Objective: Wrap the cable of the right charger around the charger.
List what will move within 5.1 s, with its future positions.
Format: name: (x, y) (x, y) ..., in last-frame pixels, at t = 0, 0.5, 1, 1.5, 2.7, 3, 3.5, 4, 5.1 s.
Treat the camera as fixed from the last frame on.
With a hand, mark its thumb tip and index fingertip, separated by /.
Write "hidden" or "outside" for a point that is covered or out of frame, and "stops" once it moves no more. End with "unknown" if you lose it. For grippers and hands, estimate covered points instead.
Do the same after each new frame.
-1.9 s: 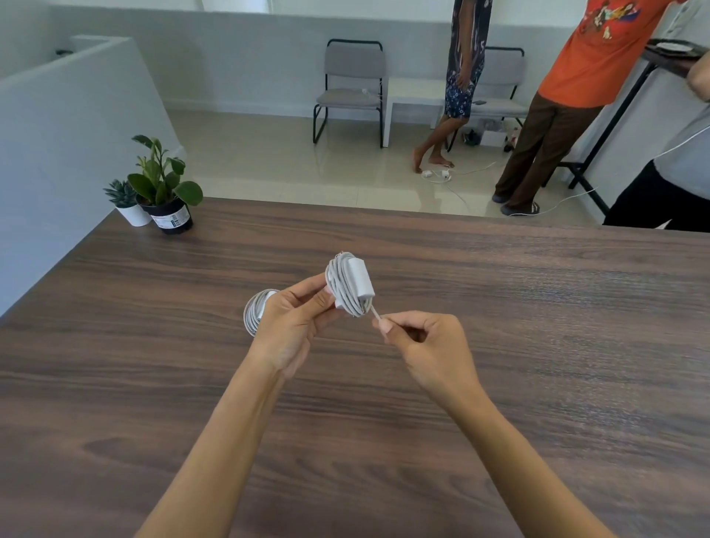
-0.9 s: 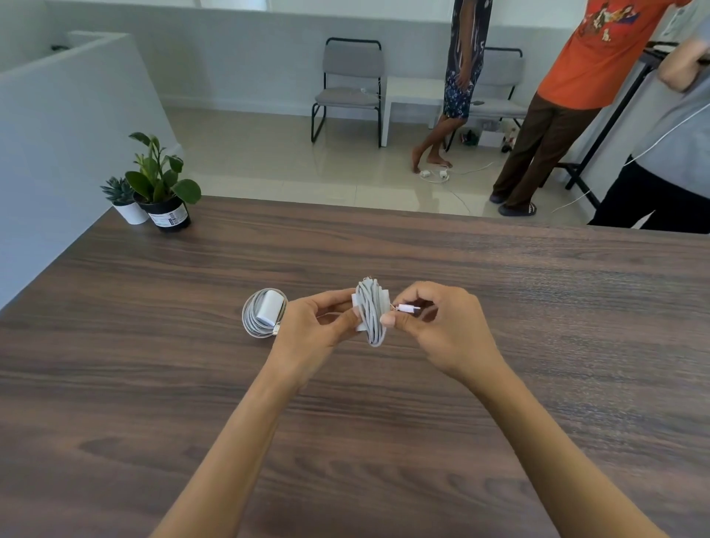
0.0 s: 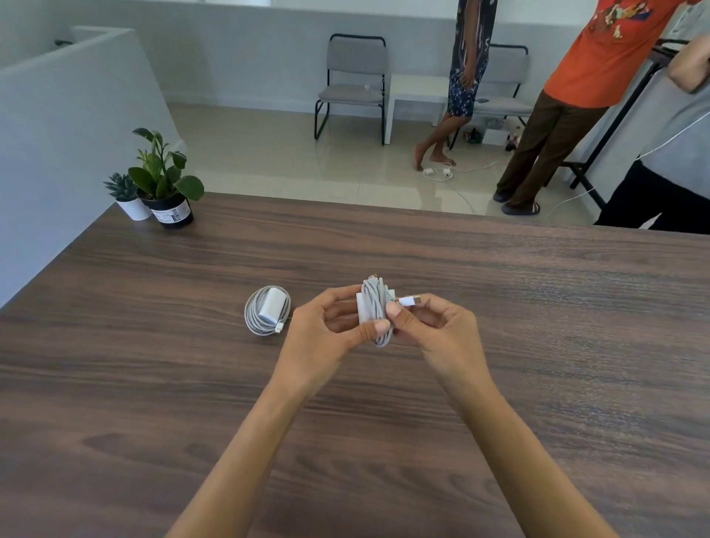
left hand: (384, 330)/(371, 288) (386, 331)/(374, 276) (393, 346)/(376, 272) (391, 338)/(374, 277) (385, 332)/(365, 268) (380, 334)/(363, 269) (384, 332)/(363, 268) (386, 328)/(361, 265) (400, 332)/(375, 276)
right hand: (388, 307)/(389, 307) (392, 307)/(390, 307) (393, 308)/(390, 309) (389, 309)/(393, 308) (402, 307)/(396, 314) (396, 311)/(395, 315) (397, 315)/(388, 310) (401, 313)/(395, 306) (404, 315)/(394, 300)

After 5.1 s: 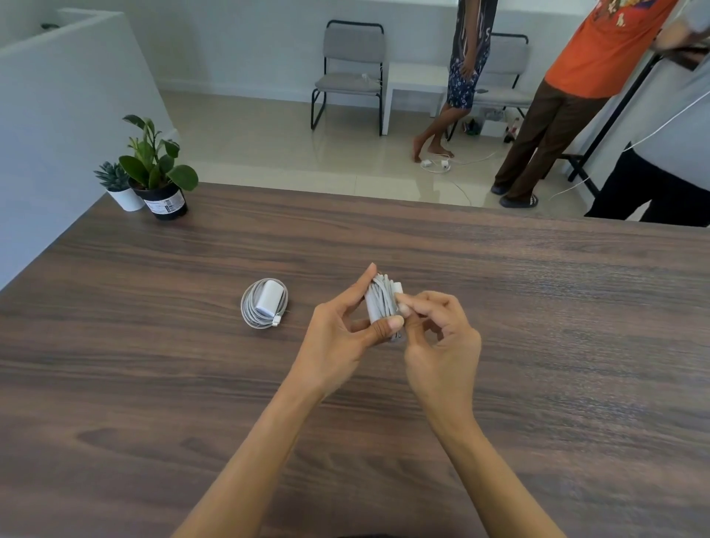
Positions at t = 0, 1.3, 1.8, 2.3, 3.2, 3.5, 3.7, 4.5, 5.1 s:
white charger with tightly wrapped cable: (384, 302) (378, 297) (381, 296) (378, 299) (374, 295) (377, 290) (375, 289) (373, 294) (379, 310)
left hand: (400, 325)/(375, 268) (391, 320)/(371, 260) (396, 319)/(369, 263) (395, 322)/(367, 266) (389, 314)/(366, 267) (389, 307)/(363, 262) (393, 307)/(361, 264) (385, 314)/(360, 264) (384, 336)/(381, 274)
right hand: (404, 309)/(394, 293) (393, 322)/(390, 294) (399, 316)/(404, 300) (403, 316)/(397, 302) (395, 314)/(394, 299) (399, 313)/(397, 300) (400, 308)/(396, 305) (395, 317)/(385, 296) (391, 311)/(390, 288)

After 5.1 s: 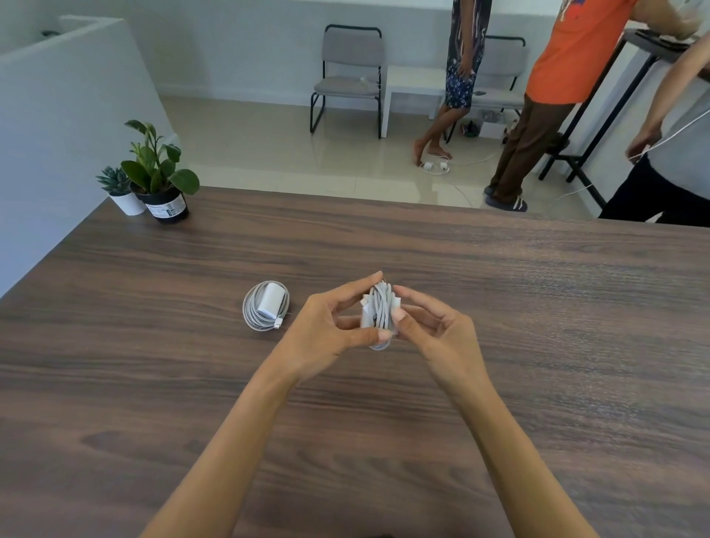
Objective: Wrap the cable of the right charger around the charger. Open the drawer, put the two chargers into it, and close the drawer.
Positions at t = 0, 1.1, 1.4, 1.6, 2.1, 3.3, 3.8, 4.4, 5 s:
white charger with tightly wrapped cable: (380, 312) (384, 321) (380, 326) (376, 324) (348, 322) (372, 323) (392, 326) stops
white charger with loosely coiled cable: (266, 305) (266, 305) (266, 305) (266, 305) (266, 305) (301, 311) (336, 319) stops
left hand: (386, 337)/(382, 275) (369, 312)/(367, 312) (361, 312)/(363, 313) (360, 311)/(361, 309) (343, 329)/(341, 296) (309, 320)/(297, 288) (347, 329)/(333, 294) (337, 336)/(307, 295) (319, 354)/(299, 319)
right hand: (393, 312)/(391, 289) (386, 321)/(392, 296) (385, 330)/(390, 302) (379, 325)/(384, 299) (359, 321)/(356, 305) (357, 334)/(381, 301) (376, 334)/(405, 298) (375, 348)/(404, 310) (383, 367)/(412, 328)

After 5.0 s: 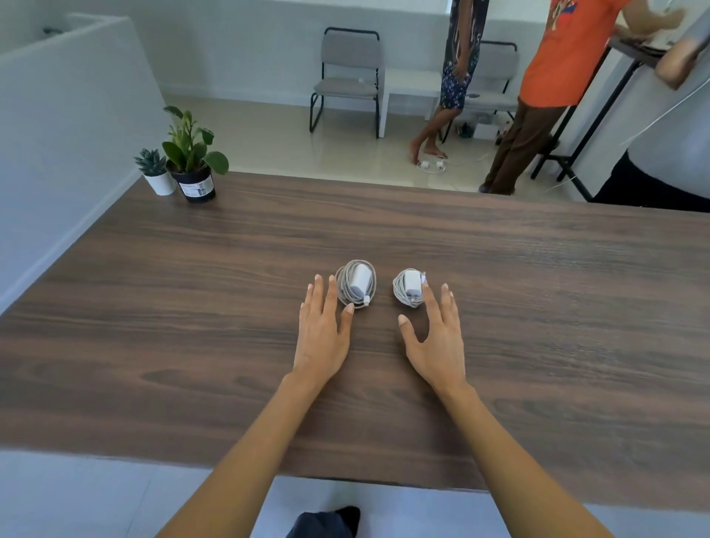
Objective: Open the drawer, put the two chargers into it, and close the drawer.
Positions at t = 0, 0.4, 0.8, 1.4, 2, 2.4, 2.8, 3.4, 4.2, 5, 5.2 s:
dark-fronted drawer with white interior: hidden (489, 490) (489, 490) (489, 490) (489, 490) (482, 482) (481, 487) (487, 494) outside outside outside
left hand: (348, 305)/(329, 276) (411, 401)/(386, 361) outside outside/(453, 508) (432, 472)/(448, 450) (427, 445)/(448, 442) (435, 446)/(458, 441) unknown
right hand: (402, 318)/(427, 284) (453, 389)/(468, 352) outside/(603, 496) outside (478, 496)/(487, 473) (476, 470)/(473, 472) (483, 479)/(477, 468) (488, 514)/(479, 494) outside/(490, 521) outside outside

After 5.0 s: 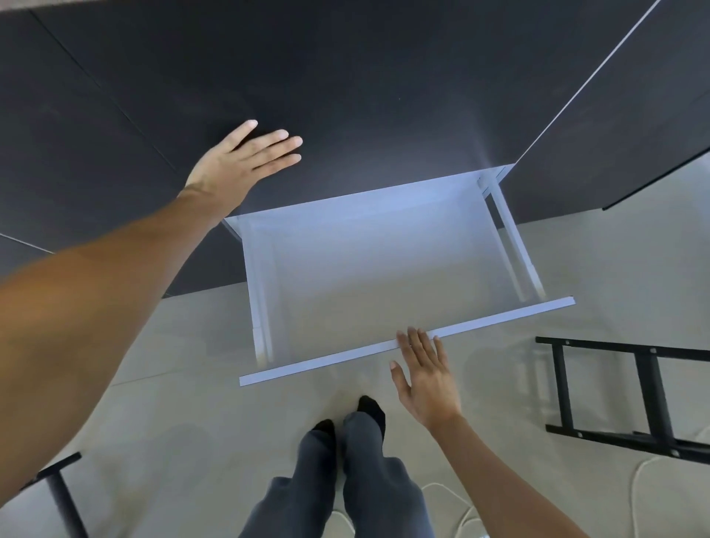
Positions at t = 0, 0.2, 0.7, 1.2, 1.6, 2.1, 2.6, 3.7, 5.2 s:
right hand: (396, 363)/(403, 338) (395, 354)/(403, 336) (392, 291)/(407, 246) outside unknown

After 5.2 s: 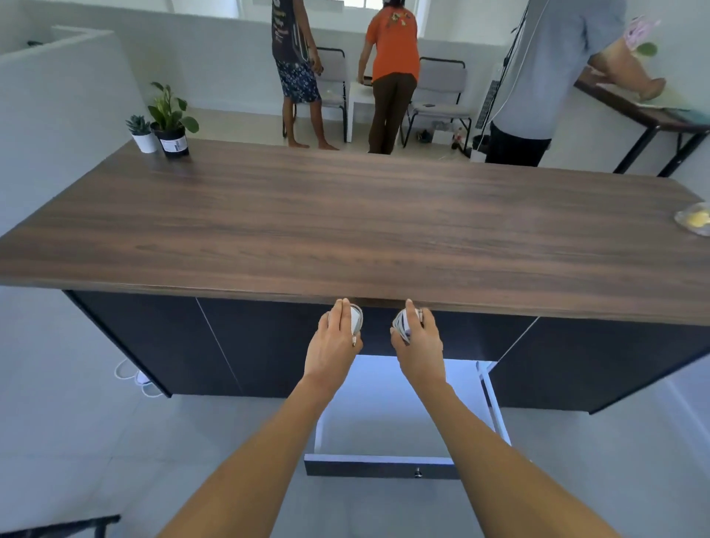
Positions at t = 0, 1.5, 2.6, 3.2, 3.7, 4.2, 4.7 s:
white charger with tightly wrapped cable: (407, 324) (381, 405) (376, 406) (376, 406) (376, 406) (376, 406) hidden
white charger with loosely coiled cable: (349, 319) (354, 399) (358, 404) stops
dark-fronted drawer with white interior: (405, 435) (405, 435) (405, 435) (405, 435) (414, 442) (412, 415) (406, 380)
left hand: (356, 353)/(342, 314) (355, 406)/(345, 387) (366, 421)/(348, 394) (369, 436)/(355, 415) (370, 483)/(360, 463) (370, 448)/(360, 422) (367, 395)/(359, 375)
right hand: (395, 329)/(410, 301) (376, 409)/(382, 392) (378, 412)/(384, 393) (395, 443)/(401, 428) (412, 477)/(424, 456) (408, 436)/(418, 415) (401, 390)/(412, 373)

